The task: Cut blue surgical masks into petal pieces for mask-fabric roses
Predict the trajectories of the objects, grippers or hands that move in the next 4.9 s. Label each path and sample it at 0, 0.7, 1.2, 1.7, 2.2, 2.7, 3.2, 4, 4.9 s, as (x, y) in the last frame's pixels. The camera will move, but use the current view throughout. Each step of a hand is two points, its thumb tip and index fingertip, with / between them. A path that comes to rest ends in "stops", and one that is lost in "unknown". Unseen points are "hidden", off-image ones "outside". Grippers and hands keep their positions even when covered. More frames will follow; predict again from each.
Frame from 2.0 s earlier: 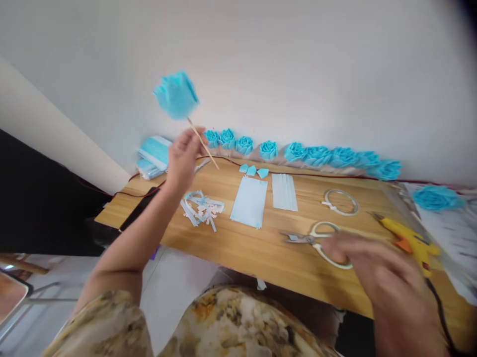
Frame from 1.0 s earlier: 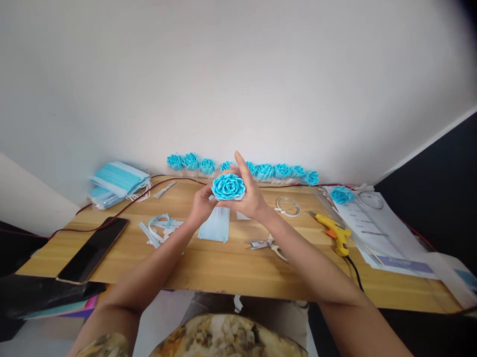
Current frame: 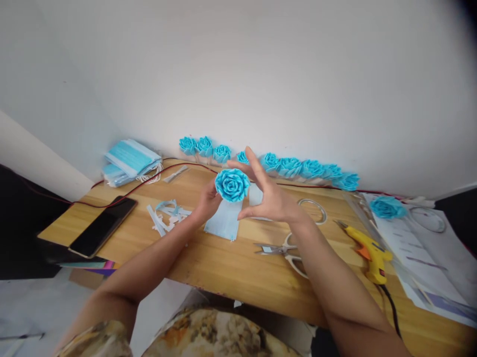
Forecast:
blue mask-fabric rose on a wooden stick: (232, 184) (243, 191) (265, 174) (266, 174) (247, 183) (247, 189) stops
left hand: (233, 189)/(229, 187) (237, 194)/(232, 195) (226, 186)/(231, 186) (225, 188)/(230, 189) (235, 192)/(232, 195) (235, 193)/(232, 196) stops
right hand: (233, 225)/(241, 144) (228, 214)/(241, 146) (249, 196)/(273, 130) (255, 194)/(280, 127) (238, 213)/(255, 139) (238, 224)/(242, 144) (229, 215)/(248, 141) (228, 212)/(245, 144) (230, 213)/(245, 144)

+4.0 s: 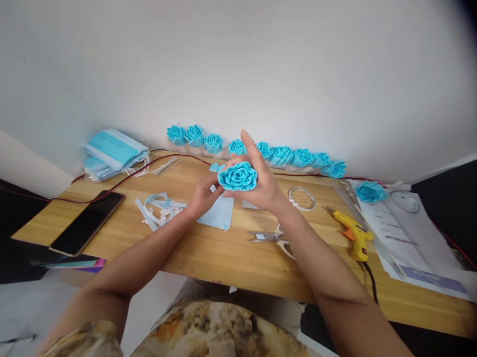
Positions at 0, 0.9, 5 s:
blue mask-fabric rose on a wooden stick: (238, 178) (238, 179) (280, 168)
right hand: (221, 201)/(237, 130) (223, 202)/(236, 130) (261, 176)/(261, 182)

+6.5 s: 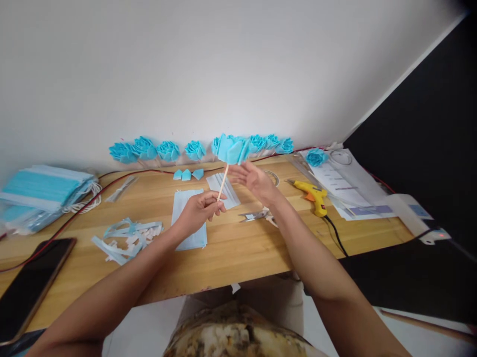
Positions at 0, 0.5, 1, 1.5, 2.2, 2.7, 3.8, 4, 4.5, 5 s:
blue mask-fabric rose on a wooden stick: (233, 151) (252, 174) (233, 161) (246, 172) (250, 179) (265, 168) (274, 151) (272, 151) stops
small bundle of thin white strips: (121, 189) (121, 189) (121, 189) (121, 189) (121, 189) (121, 189) (121, 189) (121, 189) (125, 185) (144, 192)
left hand: (224, 205)/(226, 202) (217, 199)/(220, 198) (214, 195)/(214, 195) (217, 198)/(218, 200) (218, 197)/(220, 198) (211, 191)/(217, 189) unknown
right hand: (245, 179)/(231, 164) (242, 187)/(242, 145) (256, 194)/(253, 133) (247, 191)/(237, 150) (220, 194)/(219, 190) (233, 180)/(230, 178) (243, 168)/(242, 165) (242, 168)/(242, 166) (241, 169)/(241, 166) (239, 170)/(238, 167)

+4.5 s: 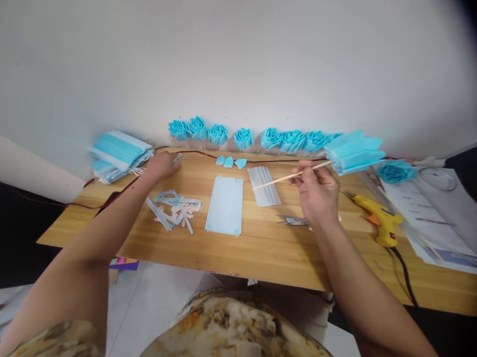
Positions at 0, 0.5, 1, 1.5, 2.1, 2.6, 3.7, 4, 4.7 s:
blue mask-fabric rose on a wooden stick: (353, 154) (350, 154) (347, 155) (324, 152) (275, 138) (261, 160) (251, 172) stops
small bundle of thin white strips: (177, 160) (193, 170) (187, 175) stops
left hand: (179, 165)/(176, 158) (190, 172)/(189, 170) (171, 152)/(176, 148) (207, 189)/(215, 193) (260, 179)/(259, 181) (257, 181)/(249, 183) (254, 181)/(242, 184) stops
right hand: (304, 167)/(299, 164) (301, 168)/(296, 164) (299, 170)/(293, 166) (291, 174)/(280, 173) (279, 177)/(272, 145) (245, 197)/(292, 99) (234, 198)/(257, 104) (237, 196)/(257, 107) (242, 210)/(250, 112)

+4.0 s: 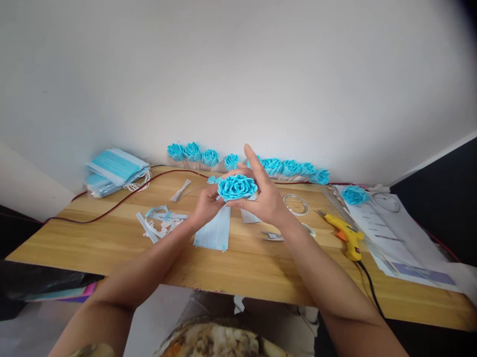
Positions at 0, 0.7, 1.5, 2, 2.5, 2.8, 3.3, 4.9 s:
left hand: (241, 197)/(230, 200) (241, 199)/(230, 202) (235, 192)/(230, 196) (238, 196)/(232, 197) (229, 189)/(228, 190) (229, 189)/(228, 190) (231, 189)/(230, 193) (231, 189)/(232, 194)
right hand: (223, 207)/(240, 142) (227, 219)/(235, 145) (237, 214)/(244, 141) (231, 207)/(239, 144) (256, 174)/(251, 147) (254, 176)/(247, 155) (260, 171)/(249, 154) unknown

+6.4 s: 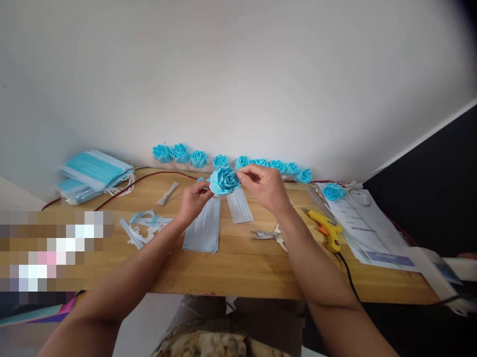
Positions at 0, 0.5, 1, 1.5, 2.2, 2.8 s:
right hand: (238, 174)/(235, 180) (236, 172)/(235, 179) (231, 176)/(230, 178) (241, 165)/(235, 173) (233, 179)/(242, 192) (234, 201)/(235, 141)

